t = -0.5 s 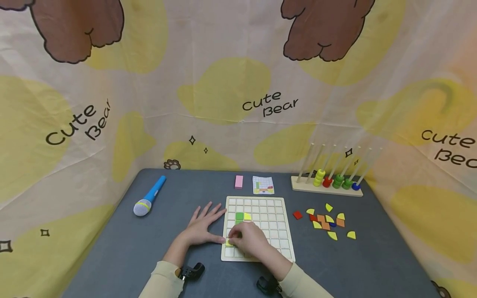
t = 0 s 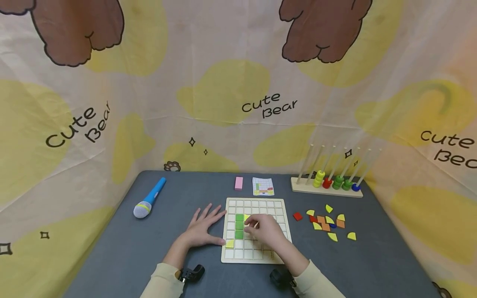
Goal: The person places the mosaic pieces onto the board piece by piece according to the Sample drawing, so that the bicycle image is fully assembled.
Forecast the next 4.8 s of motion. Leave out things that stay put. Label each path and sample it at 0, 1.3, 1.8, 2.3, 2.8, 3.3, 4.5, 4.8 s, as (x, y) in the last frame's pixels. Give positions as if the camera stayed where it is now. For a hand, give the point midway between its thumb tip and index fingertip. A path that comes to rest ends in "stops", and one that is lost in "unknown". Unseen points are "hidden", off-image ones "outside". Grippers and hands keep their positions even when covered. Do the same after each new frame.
yellow quarter-circle tile: (311, 213) hidden (310, 212) (311, 212) (314, 210) (308, 202) (273, 214) (263, 218)
right hand: (241, 229) (296, 207) (306, 211) (307, 212) (306, 211) (301, 201) (270, 215) (261, 220)

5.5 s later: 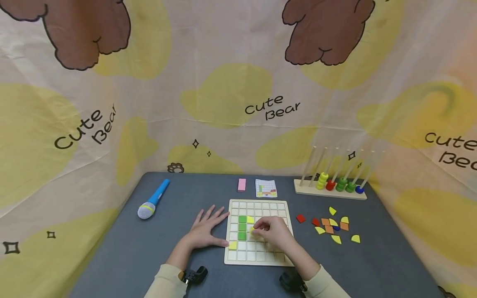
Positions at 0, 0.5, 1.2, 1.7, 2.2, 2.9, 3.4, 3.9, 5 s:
yellow quarter-circle tile: (253, 231) (243, 241) (241, 245) stops
right hand: (250, 232) (240, 242) (238, 247) (241, 237) (259, 224) (291, 213) (308, 209) (322, 209) (329, 212)

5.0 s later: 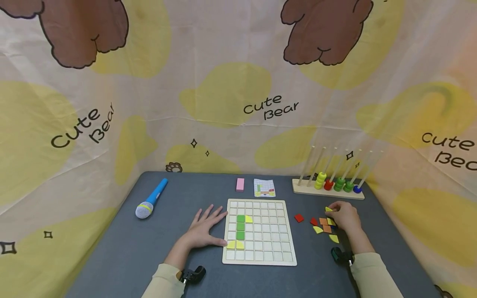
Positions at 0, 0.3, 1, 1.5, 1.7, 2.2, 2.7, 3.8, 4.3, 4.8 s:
yellow quarter-circle tile: (329, 209) (322, 207) (302, 207) (289, 213) (283, 214) (267, 223) (251, 234) (230, 253) stops
right hand: (326, 211) (320, 209) (300, 209) (286, 213) (281, 216) (265, 225) (250, 235) (228, 252) (227, 252) (230, 250)

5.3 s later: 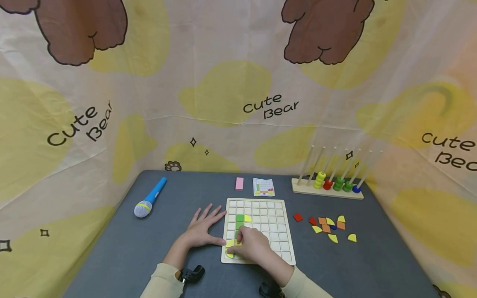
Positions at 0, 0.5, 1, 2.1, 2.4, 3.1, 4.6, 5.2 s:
yellow quarter-circle tile: (317, 228) (317, 228) (317, 228) (317, 228) (317, 228) (316, 231) (300, 226) (281, 230)
right hand: (230, 248) (237, 240) (264, 226) (301, 221) (310, 224) (314, 230) (293, 222) (277, 226)

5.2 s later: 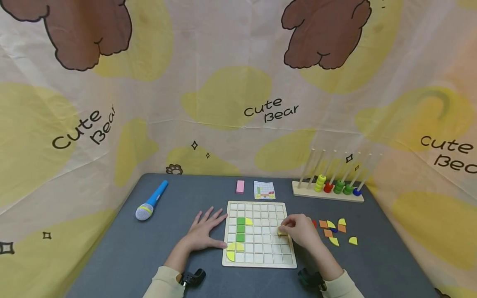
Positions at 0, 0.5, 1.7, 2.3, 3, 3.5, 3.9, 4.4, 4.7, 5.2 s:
yellow quarter-circle tile: (282, 233) (266, 239) (238, 256) stops
right hand: (278, 229) (263, 236) (237, 256) (236, 255) (241, 248) (257, 237) (273, 230) (295, 225) (306, 222) (319, 221)

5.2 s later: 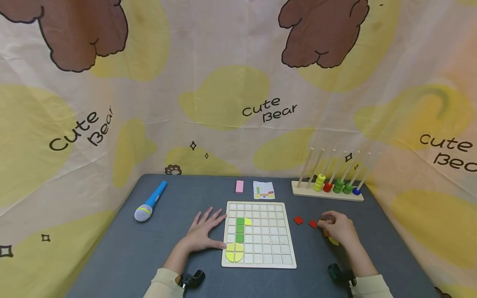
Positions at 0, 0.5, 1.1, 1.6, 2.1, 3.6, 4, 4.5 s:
orange square tile: (322, 223) (323, 223) (321, 220) (307, 219) (293, 221) (252, 244) (247, 246) (248, 248)
right hand: (319, 220) (322, 224) (319, 223) (304, 221) (291, 222) (249, 243) (245, 246) (245, 248)

